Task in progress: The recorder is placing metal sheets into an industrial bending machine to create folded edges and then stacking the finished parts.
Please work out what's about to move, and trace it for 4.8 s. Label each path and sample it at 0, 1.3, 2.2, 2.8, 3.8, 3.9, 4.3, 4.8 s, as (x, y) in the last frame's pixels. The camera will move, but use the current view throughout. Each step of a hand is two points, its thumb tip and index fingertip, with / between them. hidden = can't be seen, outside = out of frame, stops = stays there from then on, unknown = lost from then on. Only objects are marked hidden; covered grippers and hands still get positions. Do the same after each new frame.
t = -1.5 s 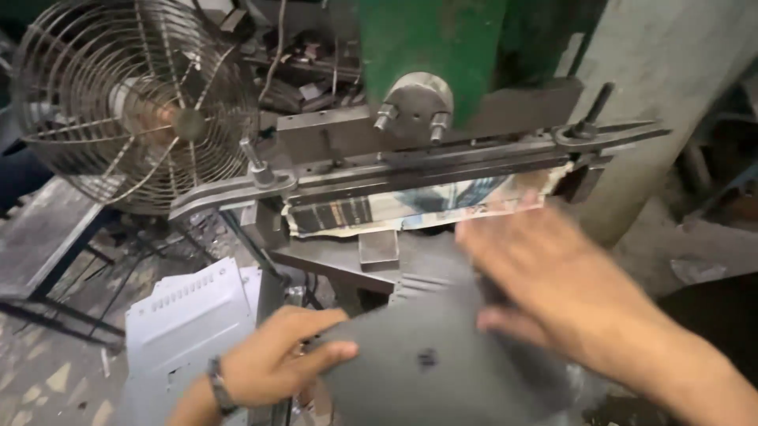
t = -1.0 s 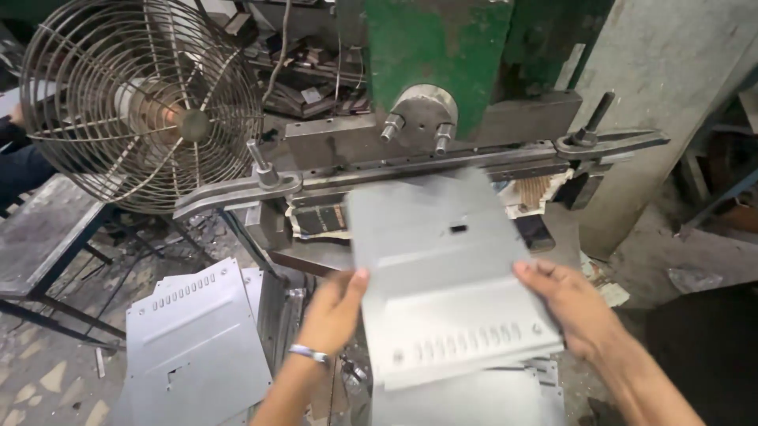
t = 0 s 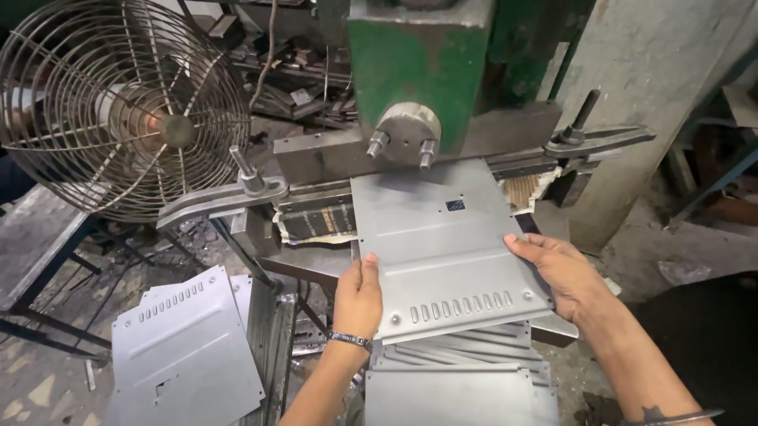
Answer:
grey vented metal sheet: (448, 246) (441, 398) stops
grey vented metal sheet: (186, 355) (176, 356) (442, 241) (444, 248) (439, 252) (439, 246) stops
left hand: (370, 256)/(379, 277) (182, 425)/(168, 382) (373, 241)/(388, 245) (378, 269)/(383, 270) (371, 262)/(380, 269) (373, 250)/(382, 272) (373, 243)/(377, 269) (371, 245)/(376, 269)
right hand: (510, 239)/(501, 246) (499, 316)/(487, 324) (507, 238)/(505, 244) (505, 244)/(497, 251) (506, 249)/(495, 258) (505, 239)/(496, 249) stops

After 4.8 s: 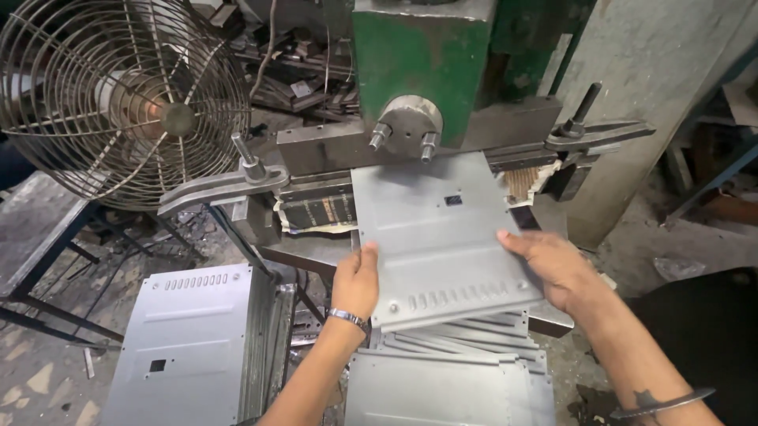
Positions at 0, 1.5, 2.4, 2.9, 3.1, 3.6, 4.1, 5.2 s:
grey vented metal sheet: (442, 239) (394, 397) stops
grey vented metal sheet: (184, 347) hidden (437, 241) (437, 241) (427, 275) (431, 347) (435, 247) (433, 304)
right hand: (502, 233)/(497, 244) (507, 323)/(498, 326) (499, 235)/(493, 243) (500, 241)/(523, 220) (479, 262)/(495, 188) (478, 336)/(471, 333) (494, 237)/(484, 240) (538, 297)/(538, 298)

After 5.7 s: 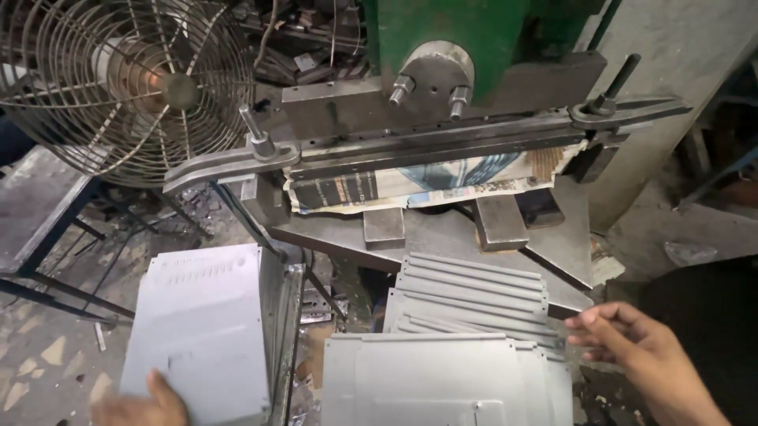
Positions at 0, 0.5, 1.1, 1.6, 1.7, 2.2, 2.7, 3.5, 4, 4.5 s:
grey vented metal sheet: (206, 337) (213, 339) (467, 222) (466, 220) (464, 224) (448, 326) (459, 271) (462, 212) (458, 224) (444, 363)
right hand: (592, 307)/(582, 320) (509, 318)/(499, 325) (524, 202)/(515, 213) (524, 201)/(514, 213) (522, 204)/(512, 215) (485, 283)/(478, 192) (514, 242)/(500, 252) (529, 191)/(518, 198) (524, 219)/(514, 225) (559, 376)/(597, 355)

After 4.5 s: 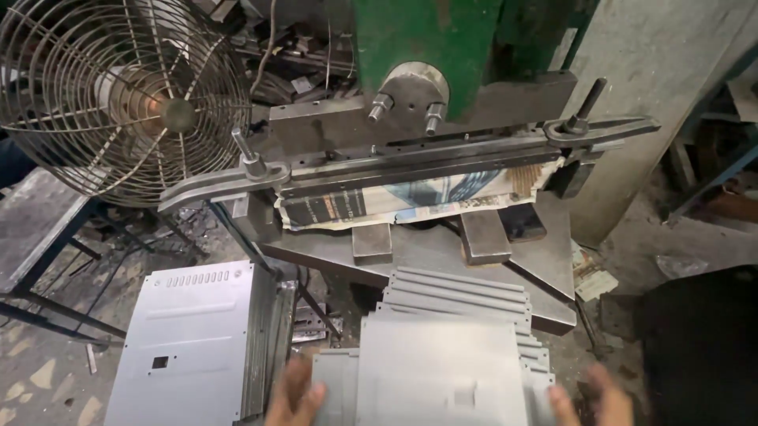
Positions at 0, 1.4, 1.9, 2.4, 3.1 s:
stack of folded metal sheets: (444, 385) (465, 386) (474, 386) (490, 385) (482, 333)
left hand: (322, 380)/(296, 358) (374, 409)/(355, 385) unknown

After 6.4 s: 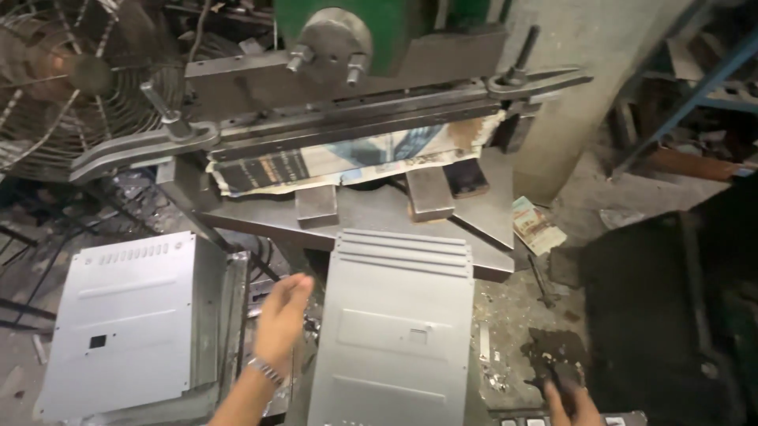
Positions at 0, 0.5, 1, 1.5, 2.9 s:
stack of folded metal sheets: (397, 337) (393, 325) (398, 333) (405, 379) (399, 343)
left hand: (305, 285)/(306, 280) (349, 262)/(336, 254) (340, 298)/(317, 276) (309, 390)/(309, 358) (329, 324)/(317, 312)

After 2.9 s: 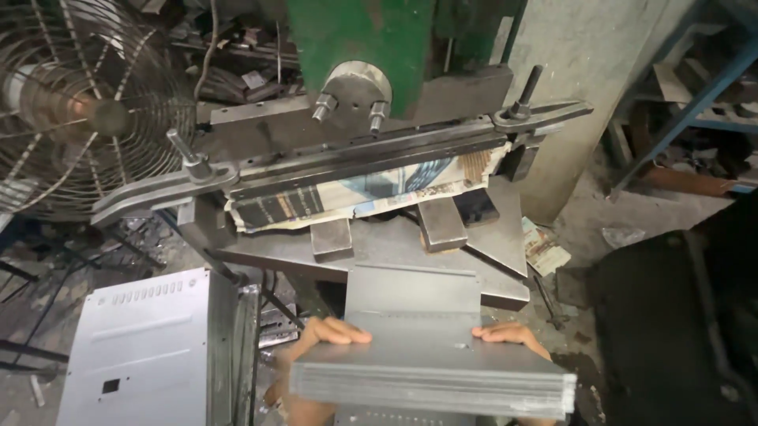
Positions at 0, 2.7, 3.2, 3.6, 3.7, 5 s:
grey vented metal sheet: (136, 359) (136, 359) (162, 383) (174, 408) (158, 419) (407, 217)
grey vented metal sheet with folded edges: (412, 314) (412, 314) (421, 321) (426, 326) (427, 326) (428, 353)
left hand: (356, 357)/(342, 344) (171, 402)/(183, 395) (68, 401)/outside outside outside (345, 226)/(353, 222)
right hand: (489, 360)/(493, 341) (548, 390)/(554, 375) unknown

